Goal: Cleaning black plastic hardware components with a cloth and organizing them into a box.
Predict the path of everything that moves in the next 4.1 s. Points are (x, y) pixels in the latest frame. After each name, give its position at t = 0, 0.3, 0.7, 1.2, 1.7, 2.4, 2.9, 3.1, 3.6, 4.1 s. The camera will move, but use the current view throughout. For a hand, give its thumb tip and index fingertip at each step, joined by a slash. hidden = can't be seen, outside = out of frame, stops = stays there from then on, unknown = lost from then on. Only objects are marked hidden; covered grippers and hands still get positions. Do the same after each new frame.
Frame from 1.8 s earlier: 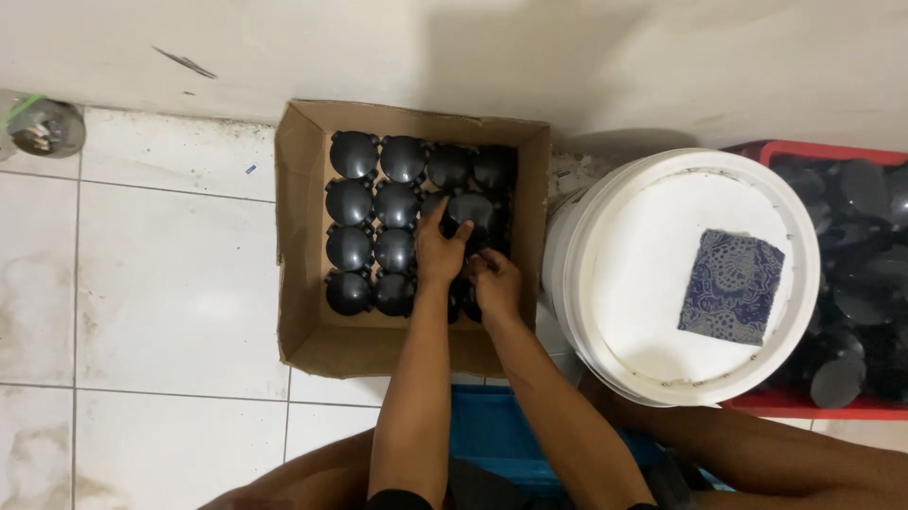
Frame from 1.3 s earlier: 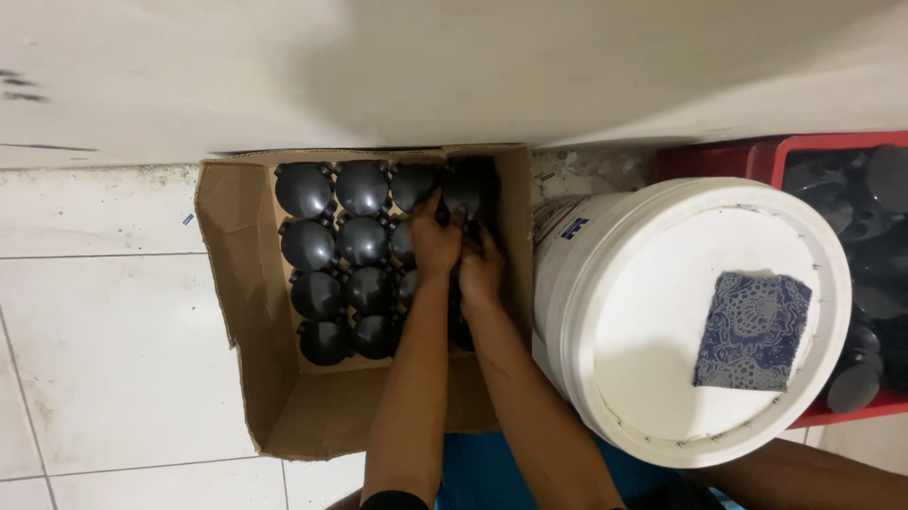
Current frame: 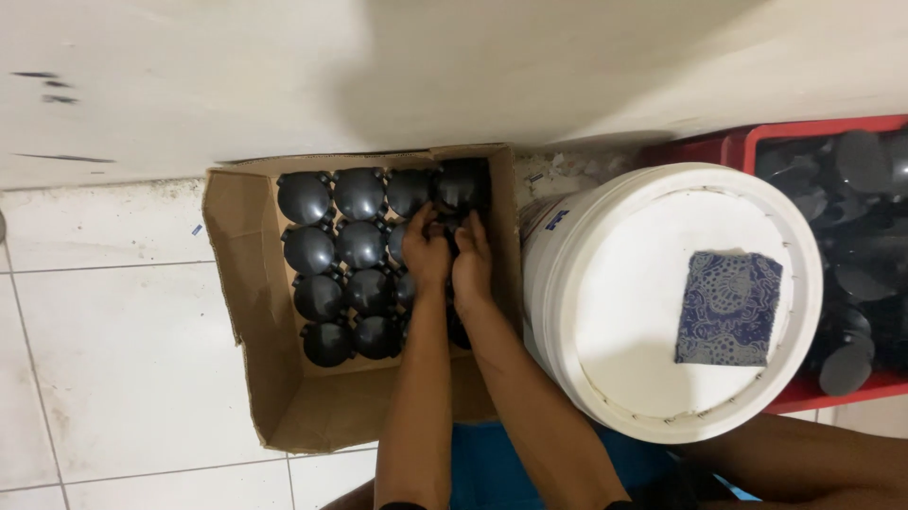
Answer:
round black plastic junction box: hidden hidden (889, 247) (889, 247) (889, 247) (895, 246) outside outside outside (732, 315)
left hand: (435, 224)/(430, 203) (436, 235)/(431, 207) (599, 220)/(602, 231) outside outside (867, 264)/(850, 235) outside outside outside (694, 324)/(693, 302)
right hand: (462, 226)/(474, 210) (477, 234)/(486, 200) (615, 229)/(605, 181) outside outside (907, 276)/outside outside outside outside (817, 355)/(806, 325)

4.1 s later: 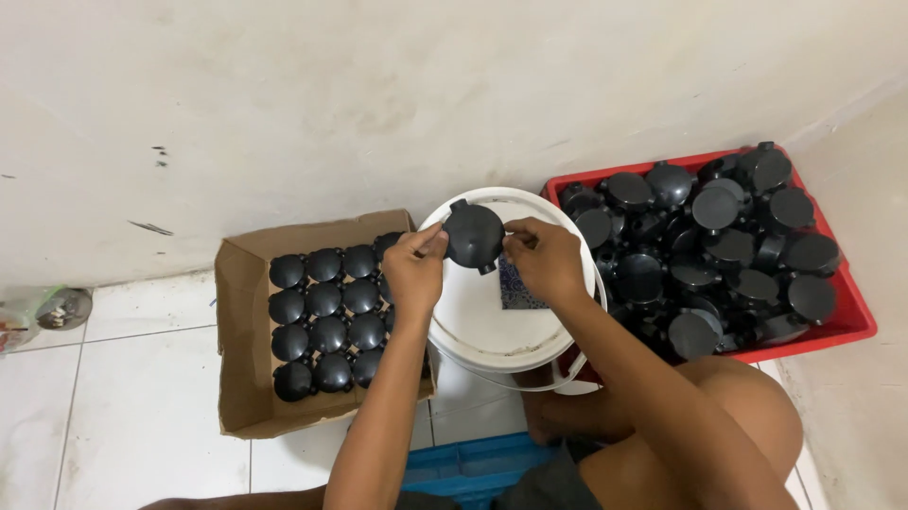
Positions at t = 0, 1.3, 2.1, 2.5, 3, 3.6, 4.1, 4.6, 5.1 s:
round black plastic junction box: (474, 235) (474, 275) (480, 280) (478, 274) (480, 272) (478, 272) (480, 271) stops
blue patterned cloth: (516, 285) (482, 270) (492, 288) (484, 264) (490, 264) (489, 265) (486, 263) (497, 269) (503, 287)
left hand: (444, 236)/(440, 224) (481, 309)/(452, 238) (475, 306)/(457, 235) (474, 310)/(454, 238) (479, 312)/(456, 235) (480, 312)/(455, 234) (475, 308)/(455, 236) (481, 311)/(458, 233) (480, 315)/(458, 235)
right hand: (511, 241)/(506, 229) (487, 295)/(475, 277) (469, 334)/(471, 290) (457, 311)/(460, 264) (470, 292)/(475, 256) (478, 286)/(484, 251) (461, 297)/(468, 254) (478, 297)/(489, 258) (481, 319)/(491, 278)

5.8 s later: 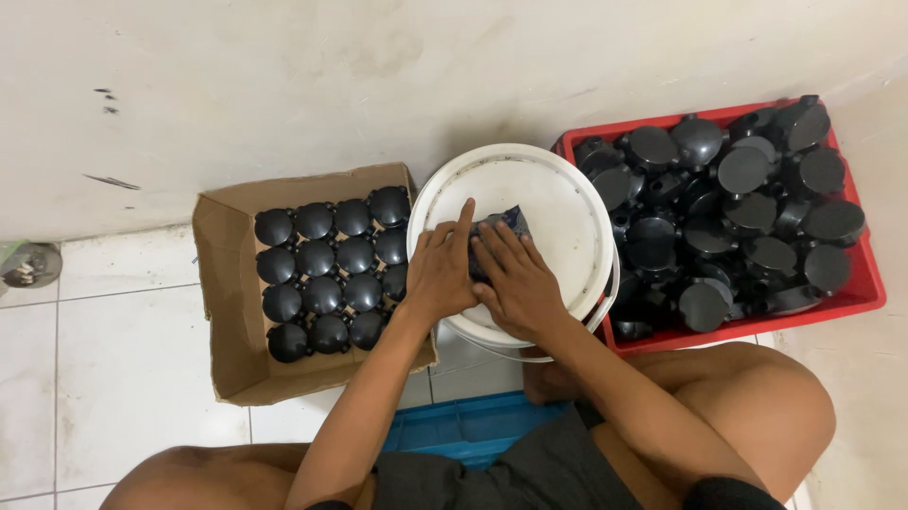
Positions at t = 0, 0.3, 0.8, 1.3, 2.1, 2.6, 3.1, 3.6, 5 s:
blue patterned cloth: (501, 235) (510, 240) (505, 229) (516, 244) (501, 270) (504, 229) (502, 227) (501, 227) (520, 238)
left hand: (483, 282)/(467, 202) (494, 284)/(469, 199) (494, 290)/(474, 203) (492, 278)/(484, 217) (462, 267)/(479, 217) (485, 276)/(474, 205) (480, 275)/(471, 204) (486, 277)/(471, 203) (495, 273)/(496, 232)
right hand: (472, 285)/(473, 240) (500, 261)/(517, 222) (503, 243)/(511, 212) (502, 269)/(527, 237) (478, 297)/(515, 261) (475, 272)/(474, 232) (466, 272)/(475, 223) (478, 265)/(489, 220) (502, 268)/(516, 226)

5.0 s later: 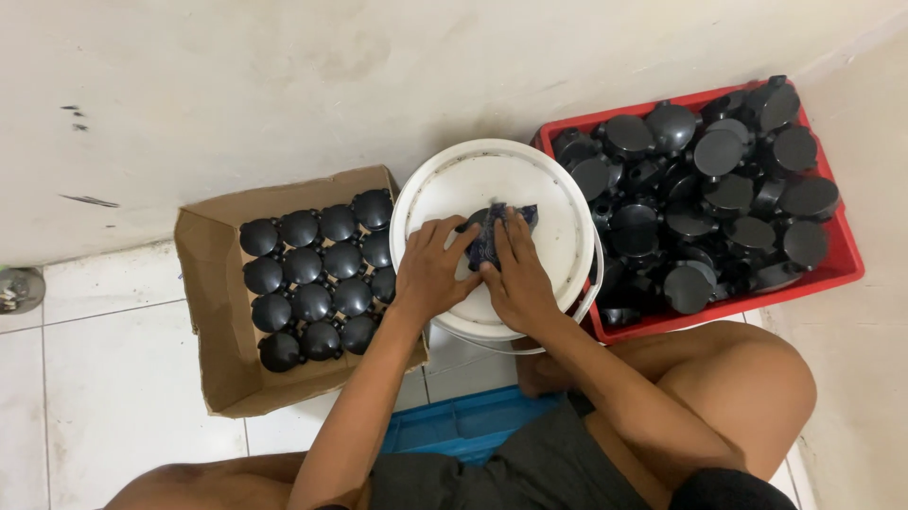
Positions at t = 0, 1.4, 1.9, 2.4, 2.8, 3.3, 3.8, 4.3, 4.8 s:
blue patterned cloth: (501, 231) (513, 250) (526, 245) (538, 245) (526, 235) (522, 238) (513, 226) (491, 248) (478, 254)
left hand: (479, 268)/(478, 227) (484, 268)/(473, 228) (485, 267)/(470, 227) (485, 269)/(471, 229) (485, 268)/(472, 228) (484, 268)/(473, 228) (485, 266)/(471, 229) (492, 265)/(463, 202) (472, 259)/(460, 205)
right hand: (486, 262)/(497, 220) (513, 258)/(535, 234) (525, 244)/(528, 233) (545, 239)/(545, 215) (531, 253)/(552, 209) (546, 244)/(549, 222) (513, 243)/(513, 232) (494, 262)/(492, 255) (461, 296)/(465, 272)

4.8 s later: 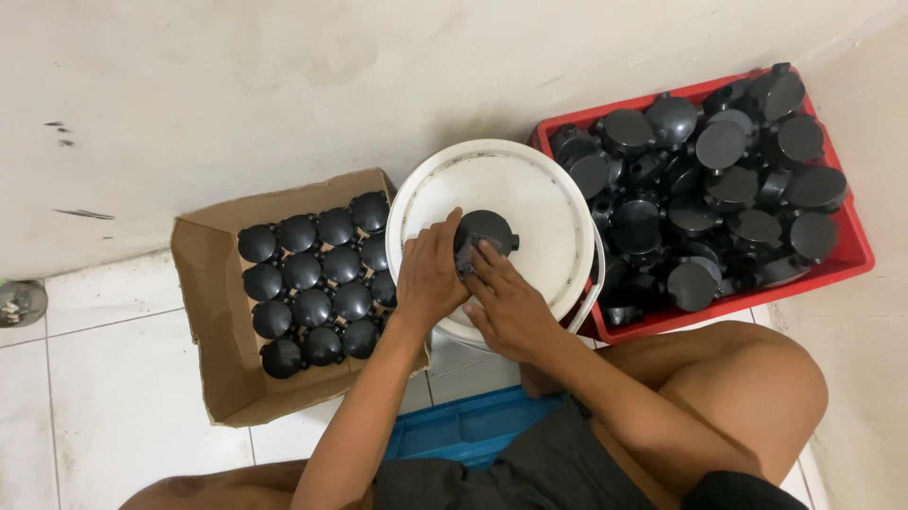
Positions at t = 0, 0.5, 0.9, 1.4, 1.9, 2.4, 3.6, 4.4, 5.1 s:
blue patterned cloth: (477, 259) (495, 239) (498, 241) (500, 242) (522, 250) (521, 256) (529, 249) (541, 238) (514, 246)
left hand: (471, 264)/(457, 209) (489, 262)/(469, 233) (482, 270)/(472, 234) (476, 268)/(479, 225) (481, 270)/(472, 228) (487, 268)/(472, 229) (487, 266)/(472, 222) (491, 257)/(465, 236) (493, 260)/(469, 242)
right hand: (461, 303)/(464, 277) (491, 259)/(515, 221) (496, 259)/(518, 225) (495, 265)/(519, 230) (528, 269)/(527, 245) (530, 273)/(546, 240) (545, 228)/(531, 217) (537, 250)/(556, 227) (515, 263)/(517, 248)

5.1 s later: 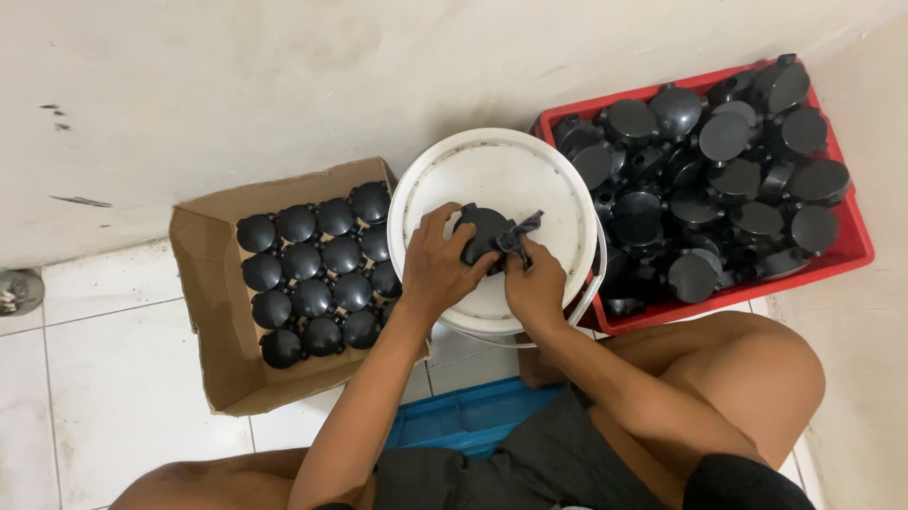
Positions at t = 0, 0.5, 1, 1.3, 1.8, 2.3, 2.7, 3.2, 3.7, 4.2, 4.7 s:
blue patterned cloth: (516, 237) (513, 260) (549, 237) (537, 246) (527, 245) (540, 236) (514, 218) (509, 209) (502, 202) (516, 221) (503, 247)
left hand: (495, 250)/(471, 232) (495, 245)/(465, 231) (484, 269)/(481, 215) (506, 264)/(478, 212) (501, 263)/(478, 215) (489, 271)/(486, 212) (496, 260)/(469, 206) (480, 251)/(466, 226) (482, 250)/(464, 232) stops
right hand: (517, 253)/(519, 239) (521, 273)/(509, 259) (532, 231)/(544, 223) (536, 250)/(544, 235) (506, 254)/(514, 223) (525, 236)/(533, 224) (509, 255)/(491, 229) (515, 242)/(497, 202) (508, 244)/(484, 210) (515, 239)/(508, 189) (481, 260)/(478, 240)

